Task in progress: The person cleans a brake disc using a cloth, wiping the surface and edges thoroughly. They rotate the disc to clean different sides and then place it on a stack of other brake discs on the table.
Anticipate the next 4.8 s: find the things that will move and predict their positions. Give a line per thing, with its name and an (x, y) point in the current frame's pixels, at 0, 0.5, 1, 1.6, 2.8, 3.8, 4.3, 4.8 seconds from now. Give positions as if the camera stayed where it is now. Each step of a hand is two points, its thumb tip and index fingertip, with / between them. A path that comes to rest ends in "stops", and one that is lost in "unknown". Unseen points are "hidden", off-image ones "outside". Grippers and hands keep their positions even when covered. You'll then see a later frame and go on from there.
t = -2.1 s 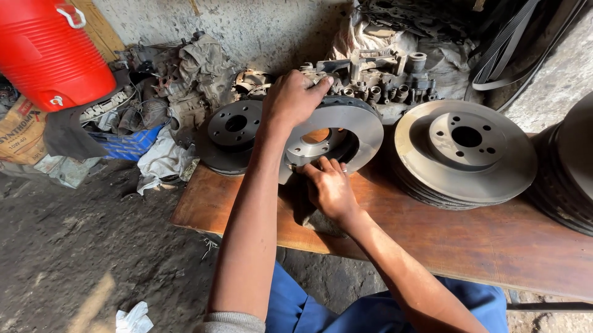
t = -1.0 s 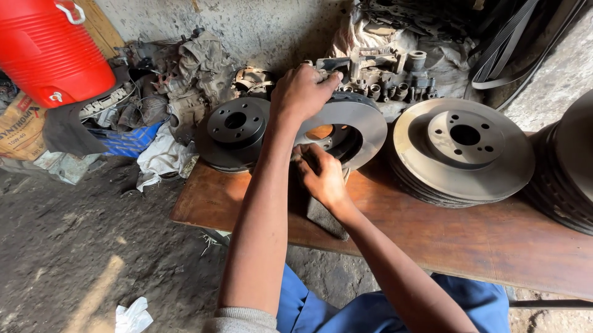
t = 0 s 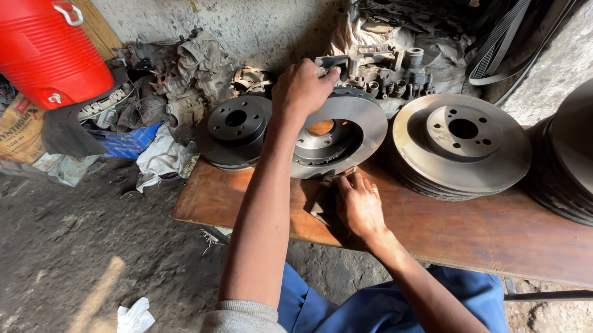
dirty olive-brown cloth: (328, 201) (339, 201) (336, 200) (341, 199) (368, 189) (371, 189) (367, 192) (359, 200)
left hand: (339, 68)/(319, 89) (350, 66)/(328, 90) (378, 77)/(334, 89) (382, 103)/(341, 97) (379, 105)/(337, 91) (375, 103)/(349, 101) (369, 98)/(336, 101) (372, 103)/(342, 100)
right hand: (338, 194)/(338, 181) (356, 166)/(364, 163) (350, 172)/(352, 163) (354, 167)/(362, 167) (380, 144)/(392, 142) (374, 143)/(390, 140) (376, 153)/(383, 155) (361, 172)/(365, 179)

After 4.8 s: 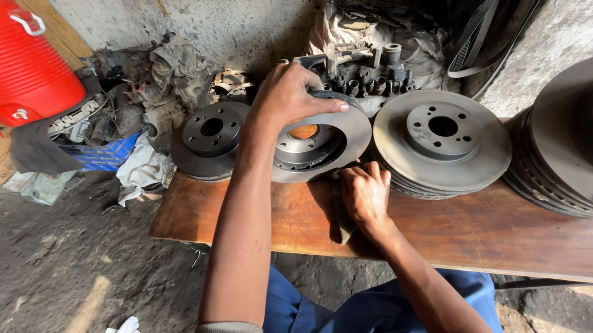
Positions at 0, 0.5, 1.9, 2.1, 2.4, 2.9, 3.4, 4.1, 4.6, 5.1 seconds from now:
dirty olive-brown cloth: (343, 205) (348, 188) (343, 210) (344, 210) (333, 198) (344, 208) (351, 193) (337, 211) (345, 197) (282, 210)
left hand: (346, 109)/(315, 107) (348, 107)/(322, 102) (353, 103)/(311, 97) (354, 104)/(319, 96) (350, 103)/(307, 96) (349, 102)/(314, 101) (347, 101)/(303, 101) (341, 103)/(301, 105) (340, 106)/(299, 105) (334, 104)/(296, 106)
right hand: (343, 177)/(347, 183) (369, 129)/(375, 132) (328, 174)/(320, 142) (325, 173)/(316, 150) (298, 180)/(284, 156) (332, 169)/(323, 144) (291, 169)/(304, 152) (303, 181)/(298, 158) (287, 176)/(299, 154) (273, 167)/(275, 135)

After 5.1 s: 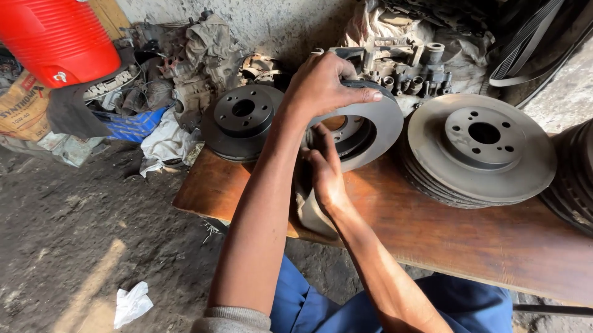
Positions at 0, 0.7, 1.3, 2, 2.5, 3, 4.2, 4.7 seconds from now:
dirty olive-brown cloth: (309, 199) (313, 195) (323, 186) (312, 183) (320, 159) (318, 161) (315, 165) (310, 161)
right hand: (307, 154)/(311, 122) (338, 178)/(332, 153) (345, 151)/(335, 135) (322, 149)/(327, 130) (346, 143)/(342, 137) (337, 136)/(341, 135) (325, 153)/(325, 142) (326, 125)/(340, 129)

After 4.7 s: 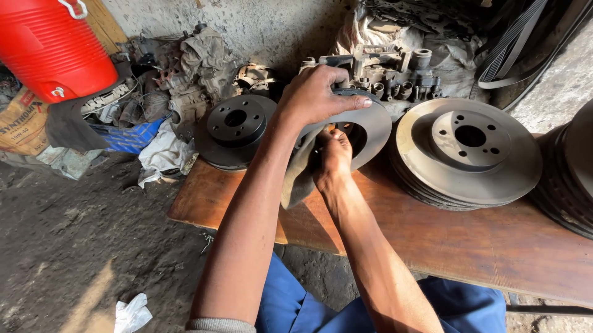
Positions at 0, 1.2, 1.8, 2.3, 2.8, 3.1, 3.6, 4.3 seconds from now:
grey vented brake disc: (336, 133) (334, 131) (338, 133) (341, 134) (339, 135) (340, 135) (337, 136) (326, 144)
dirty olive-brown cloth: (302, 168) (302, 166) (314, 175) (322, 177) (315, 176) (309, 169) (323, 175) (337, 178)
left hand: (367, 104)/(336, 101) (363, 100)/(325, 95) (374, 104)/(338, 93) (372, 104)/(340, 99) (376, 104)/(343, 102) (372, 105)/(339, 101) (369, 96)/(347, 100) (347, 63)/(332, 46)
right hand: (316, 133)/(330, 136) (325, 128)/(331, 129) (328, 157)/(328, 145) (342, 156)/(344, 141) (331, 156)/(328, 136) (313, 156)/(317, 134) (342, 150)/(341, 147) (349, 136)/(346, 117)

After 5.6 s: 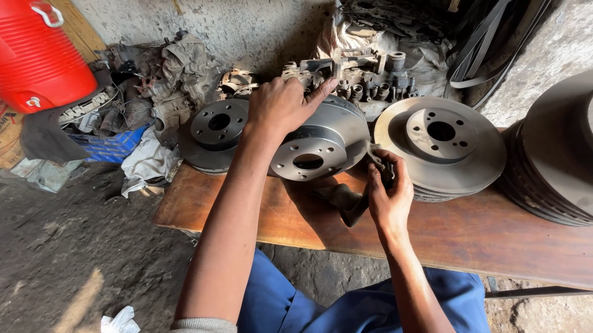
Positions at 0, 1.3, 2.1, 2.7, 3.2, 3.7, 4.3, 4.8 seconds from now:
dirty olive-brown cloth: (357, 193) (331, 147) (317, 134) (344, 146) (334, 181) (289, 198) (309, 202) (298, 201)
left hand: (334, 84)/(299, 104) (325, 85)/(309, 117) (326, 89)/(308, 114) (332, 91)/(309, 115) (328, 90)/(308, 110) (336, 87)/(306, 80) (338, 88)/(309, 80) (339, 89)/(309, 108)
right hand: (374, 164)/(381, 150) (327, 127)/(320, 120) (321, 131)/(314, 124) (353, 124)/(341, 120) (320, 162)/(308, 167) (295, 181)/(294, 180) (326, 190)/(330, 171) (310, 202)/(309, 178)

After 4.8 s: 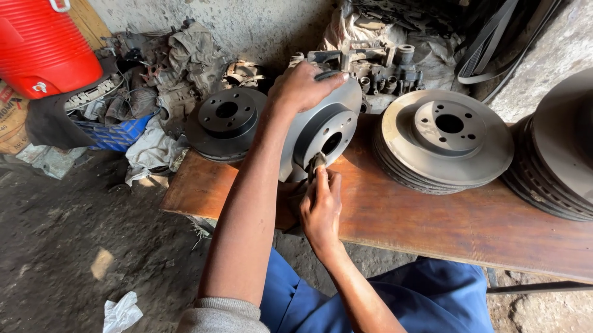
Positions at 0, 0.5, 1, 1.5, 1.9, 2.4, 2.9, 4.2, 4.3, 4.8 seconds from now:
grey vented brake disc: (317, 127) (317, 126) (317, 128) (319, 126) (318, 126) (318, 127) (319, 126) (316, 127) (314, 126) (282, 121)
dirty olive-brown cloth: (303, 190) (298, 191) (297, 192) (300, 192) (301, 197) (300, 196) (298, 193) (301, 208) (302, 205) (297, 195)
left hand: (349, 76)/(318, 96) (345, 78)/(327, 100) (343, 82)/(327, 101) (348, 79)/(328, 101) (347, 79)/(325, 103) (344, 81)/(327, 101) (346, 80)/(330, 99) (325, 89)/(311, 105) (315, 92)/(304, 107) (260, 99)/(260, 112)
right hand: (315, 190)/(315, 167) (311, 187)/(317, 154) (311, 198)/(326, 153) (317, 192)/(326, 154) (321, 190)/(331, 158) (320, 184)/(332, 158) (314, 184)/(325, 154) (293, 150)/(317, 157) (289, 149)/(315, 155) (262, 152)/(291, 146)

